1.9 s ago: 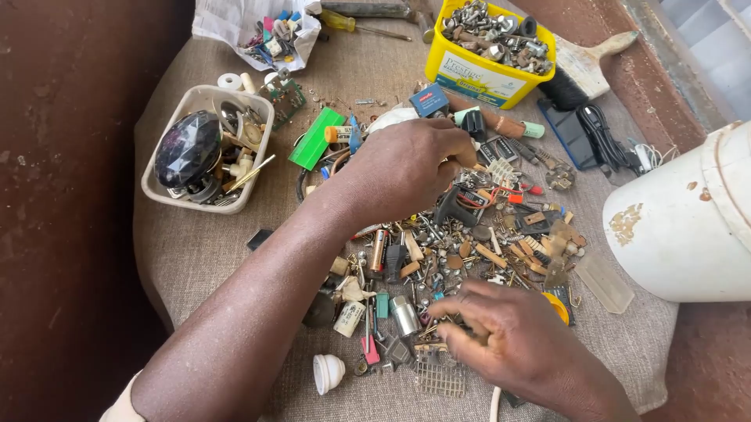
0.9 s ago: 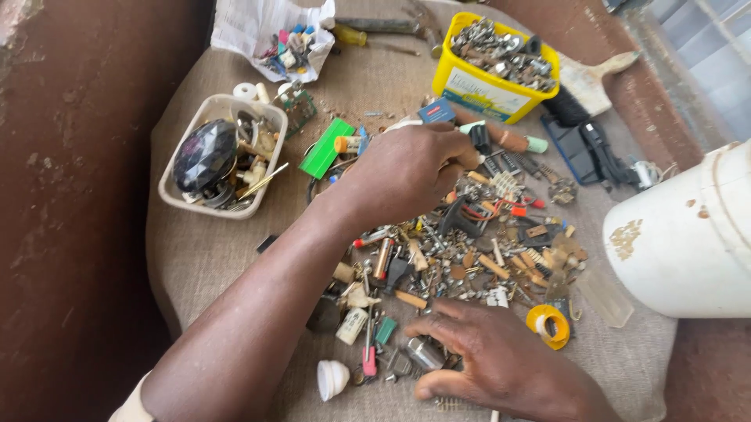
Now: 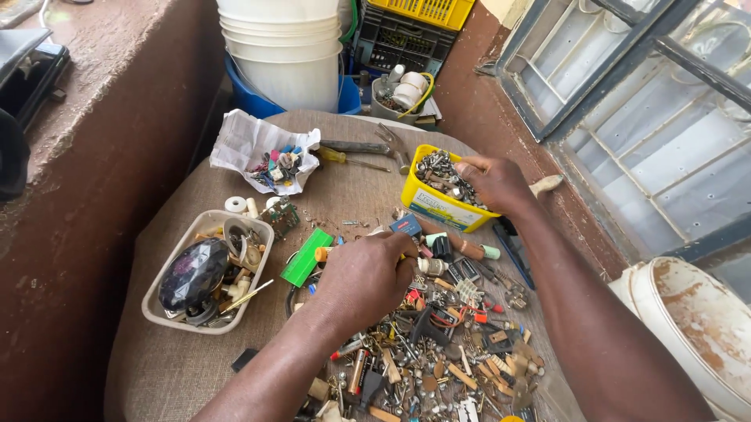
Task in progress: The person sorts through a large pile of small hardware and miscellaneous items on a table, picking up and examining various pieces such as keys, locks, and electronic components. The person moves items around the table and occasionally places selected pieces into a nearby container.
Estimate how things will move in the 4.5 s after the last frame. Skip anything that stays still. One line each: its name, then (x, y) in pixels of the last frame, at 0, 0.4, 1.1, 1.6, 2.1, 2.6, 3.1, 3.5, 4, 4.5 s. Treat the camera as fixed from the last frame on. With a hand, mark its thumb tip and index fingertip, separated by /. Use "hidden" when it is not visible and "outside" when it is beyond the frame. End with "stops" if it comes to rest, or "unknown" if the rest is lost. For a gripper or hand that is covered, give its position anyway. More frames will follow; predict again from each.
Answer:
black two-pin plug: (371, 386) (371, 386) (375, 405) outside outside outside outside outside outside outside
left hand: (408, 261)/(407, 263) (394, 247)/(396, 246) (384, 239)/(389, 241) (387, 247)/(395, 246) (387, 247)/(393, 249) (388, 244)/(395, 244) (388, 247)/(395, 248) (387, 248)/(396, 251) (389, 250)/(395, 255) (389, 252)/(396, 257)
right hand: (461, 167)/(463, 162) (483, 183)/(471, 165) (382, 416)/(368, 386) (392, 394)/(379, 384) (372, 398)/(344, 378) (387, 375)/(374, 368) (415, 366)/(388, 363) (396, 377)/(394, 375) outside outside

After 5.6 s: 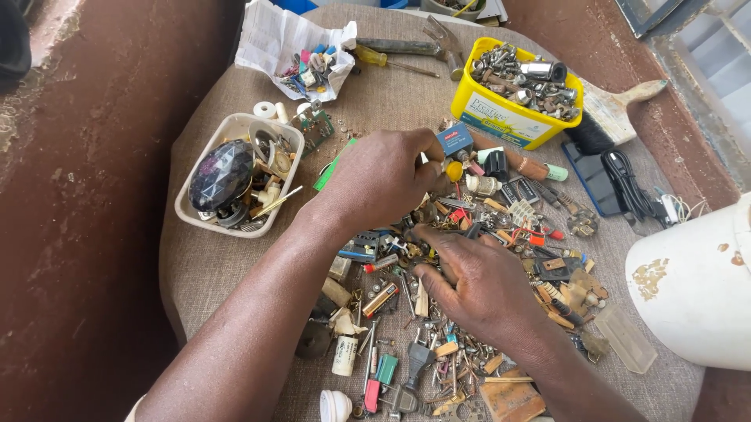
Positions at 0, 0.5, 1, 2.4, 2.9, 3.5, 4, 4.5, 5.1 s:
small grey metal block: hidden hidden hidden hidden hidden hidden hidden (457, 260) (485, 259)
left hand: (423, 166)/(434, 167) (430, 180)/(439, 183) (434, 182)/(434, 183) (429, 187)/(422, 176) (426, 165)/(423, 164) (417, 149)/(422, 156) (416, 147)/(423, 156) (418, 151)/(423, 158) (434, 185)/(429, 171)
right hand: (418, 269)/(416, 227) (397, 275)/(390, 225) (395, 251)/(394, 240) (420, 272)/(395, 251) (401, 278)/(394, 256) (400, 284)/(366, 246) (415, 263)/(404, 240) (434, 253)/(421, 219) (461, 255)/(440, 244)

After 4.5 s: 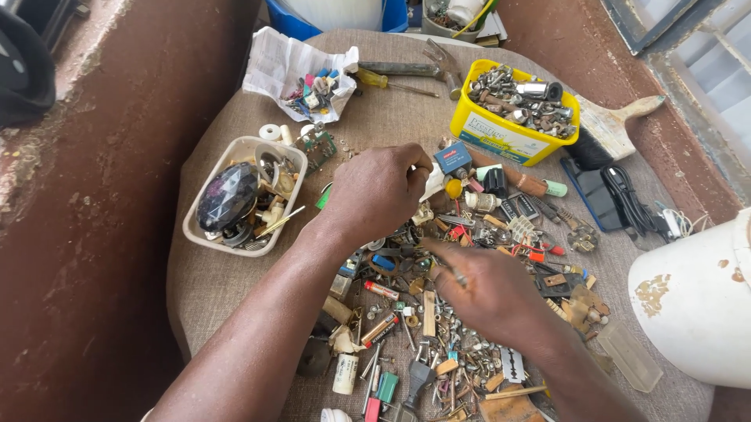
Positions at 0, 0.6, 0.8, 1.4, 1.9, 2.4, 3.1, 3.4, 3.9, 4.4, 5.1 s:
small square metal component: hidden hidden hidden hidden (426, 190) (436, 186) (443, 194) (449, 202) hidden hidden (429, 178)
small grey metal block: (458, 277) (485, 275) (465, 286) (500, 257) (502, 270) (517, 274) (506, 245) (498, 242) hidden hidden hidden
left hand: (418, 171)/(423, 178) (434, 203)/(429, 189) (423, 208)/(432, 191) (422, 225)/(432, 207) (423, 198)/(437, 186) (430, 196)/(445, 180) (436, 203)/(452, 187) (436, 208)/(452, 195) (438, 203)/(469, 189) (443, 200)/(459, 192) (414, 155)/(436, 150)
right hand: (435, 270)/(422, 236) (461, 272)/(441, 261) (442, 281)/(423, 264) (478, 245)/(465, 230) (483, 261)/(468, 258) (482, 263)/(471, 263) (489, 261)/(465, 224) (500, 260)/(468, 214) (495, 229)/(487, 205) (560, 138)/(558, 132) (505, 205)/(491, 196)

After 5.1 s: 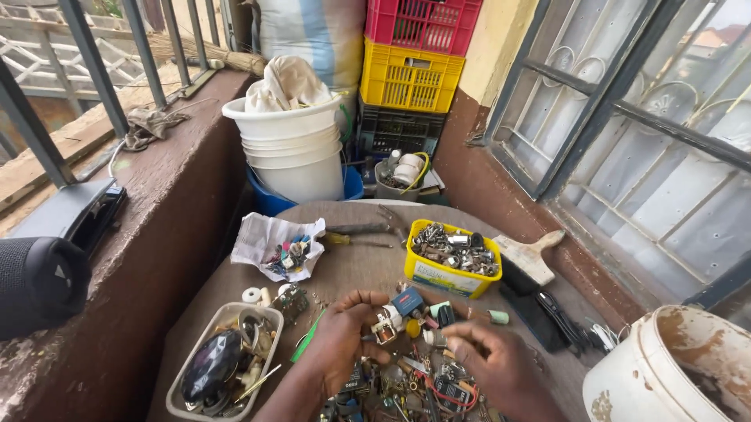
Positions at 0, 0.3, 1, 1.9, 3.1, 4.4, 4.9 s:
small square metal component: (386, 326) (375, 325) (368, 320) (364, 320) (366, 316) (367, 319) (372, 320)
thin metal rod: hidden hidden hidden (455, 390) (425, 380) hidden hidden
right hand: (451, 343)/(441, 335) (443, 370)/(435, 360) (431, 417)/(428, 421) (467, 370)/(453, 365) (417, 396)/(417, 390) (405, 397)/(403, 387) (409, 397)/(409, 400)

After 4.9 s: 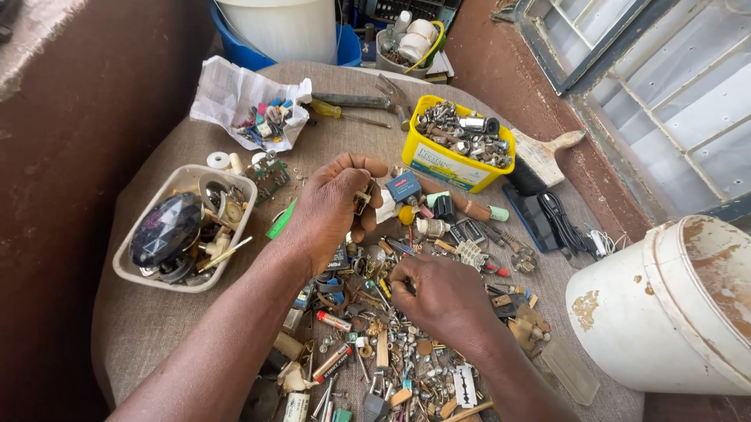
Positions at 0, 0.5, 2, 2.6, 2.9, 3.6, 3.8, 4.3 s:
left hand: (362, 183)/(383, 175) (362, 172)/(382, 169) (430, 254)/(439, 256) (393, 206)/(398, 207) (401, 207)/(409, 210) (355, 160)/(367, 156) (354, 157)/(364, 152) (352, 152)/(366, 151)
right hand: (396, 281)/(394, 284) (442, 282)/(418, 264) (489, 242)/(468, 220) (477, 240)/(464, 239) (455, 269)/(443, 259) (435, 277)/(424, 278) (433, 267)/(424, 252) (437, 274)/(422, 270)

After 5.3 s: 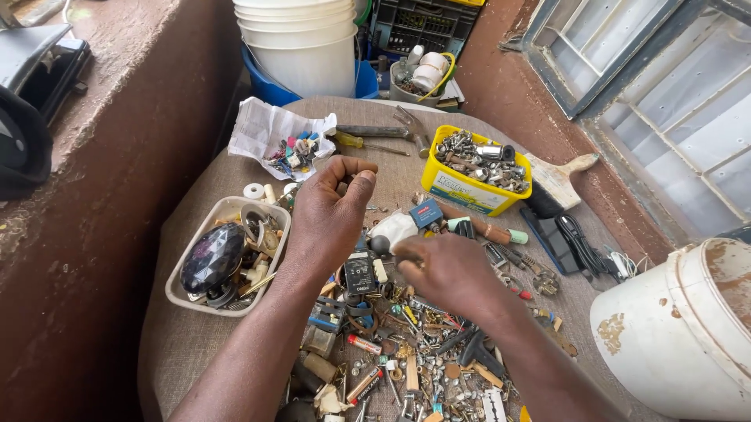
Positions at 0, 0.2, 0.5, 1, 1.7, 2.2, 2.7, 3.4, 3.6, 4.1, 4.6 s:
rusty metal cylinder: hidden hidden hidden (467, 230) (483, 149) (488, 155) (488, 155) (488, 155) hidden hidden hidden
left hand: (364, 178)/(375, 171) (358, 174)/(369, 167) (357, 172)/(369, 165) (369, 179)/(380, 175) (372, 181)/(383, 176) (377, 186)/(386, 190) (369, 178)/(374, 181) (363, 180)/(373, 176) (379, 192)/(383, 186) (396, 211)/(400, 207) (390, 224)/(390, 225)
right hand: (403, 263)/(394, 259) (387, 265)/(383, 260) (421, 272)/(422, 274) (492, 199)/(483, 201) (518, 140)/(524, 142) (594, 193)/(587, 195) outside (458, 200)/(458, 195) (478, 155)/(483, 136) (455, 91)/(460, 57) (247, 158)/(262, 133)

